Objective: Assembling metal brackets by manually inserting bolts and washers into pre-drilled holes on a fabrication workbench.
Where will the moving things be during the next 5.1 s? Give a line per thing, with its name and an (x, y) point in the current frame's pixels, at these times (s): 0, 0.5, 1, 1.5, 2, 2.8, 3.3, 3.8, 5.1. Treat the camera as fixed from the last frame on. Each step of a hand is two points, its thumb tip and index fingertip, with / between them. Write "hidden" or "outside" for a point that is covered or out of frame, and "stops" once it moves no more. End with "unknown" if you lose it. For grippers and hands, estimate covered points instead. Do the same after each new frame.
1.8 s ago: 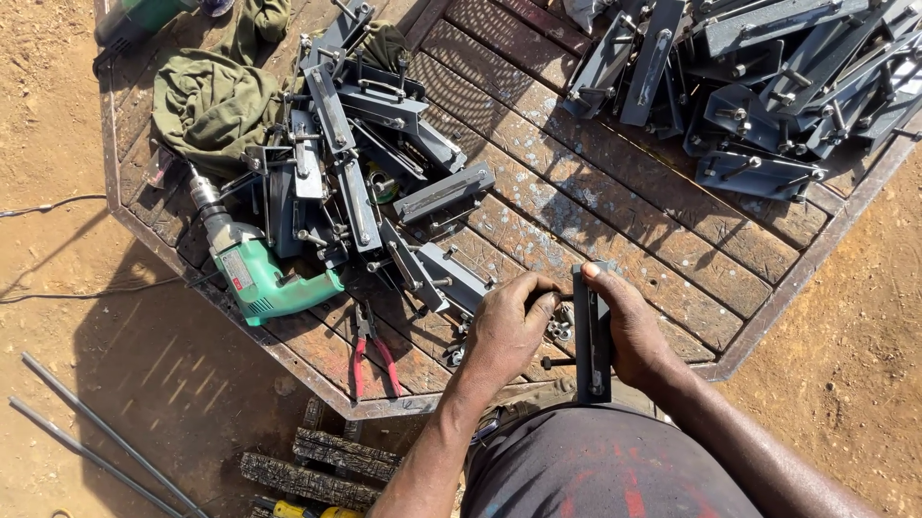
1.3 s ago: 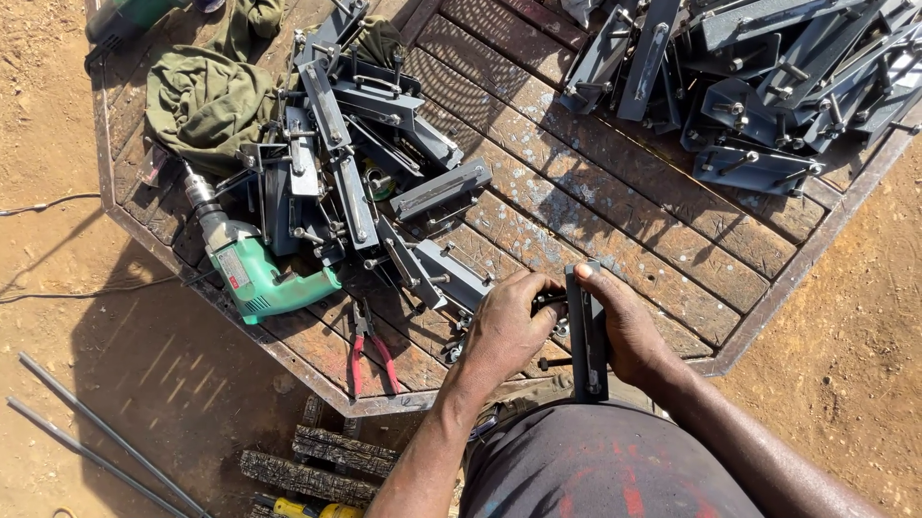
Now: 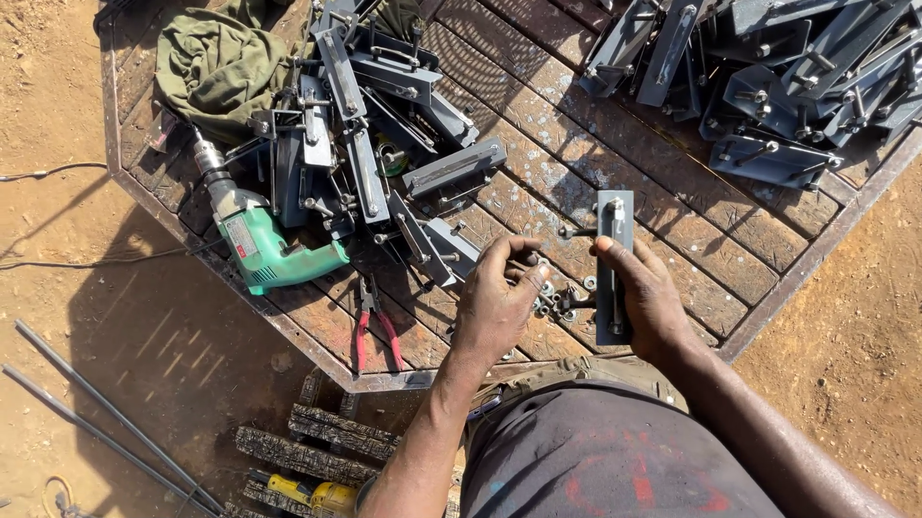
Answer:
left hand: (542, 267)/(538, 247) (575, 289)/(570, 302) (573, 311)/(583, 317) (576, 304)/(574, 289) (575, 303)/(576, 307) (587, 308)/(582, 290) (569, 315)/(580, 306) (574, 313)/(588, 298) (570, 312)/(577, 293)
right hand: (601, 241)/(599, 254) (622, 241)/(620, 258) (614, 243)/(615, 258) (614, 241)/(616, 257) (610, 245)/(613, 261) stops

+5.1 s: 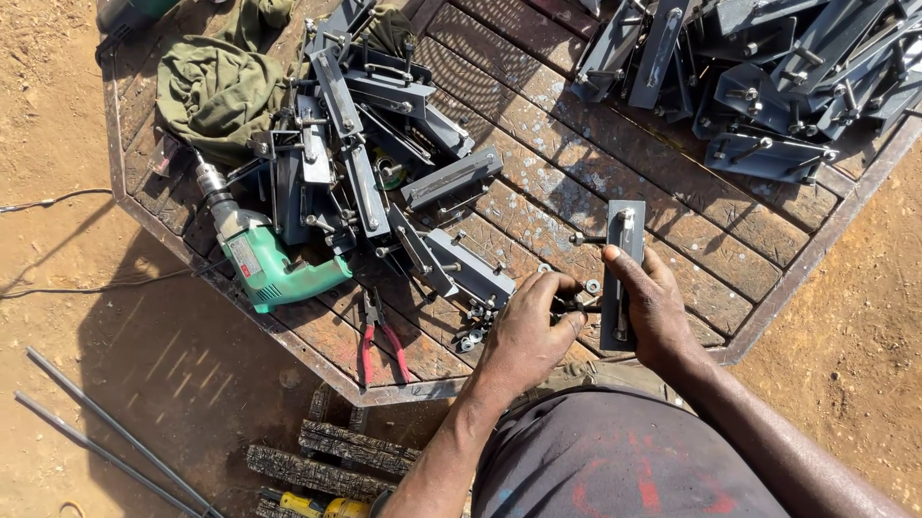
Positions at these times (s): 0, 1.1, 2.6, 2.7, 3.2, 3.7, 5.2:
dark gray metal bracket with bolts: (621, 275) (618, 272) (627, 295) (625, 298) (624, 307) (617, 305) outside
left hand: (572, 313)/(577, 293) (472, 270)/(457, 240) (463, 275)/(470, 266) (464, 276)/(470, 266) (462, 273)/(471, 263) (464, 270)/(471, 263) (461, 261)/(469, 256)
right hand: (607, 247)/(614, 265) (605, 243)/(604, 261) (629, 259)/(587, 273) (626, 262)/(582, 274) (639, 265)/(577, 277) (636, 263)/(567, 277) outside

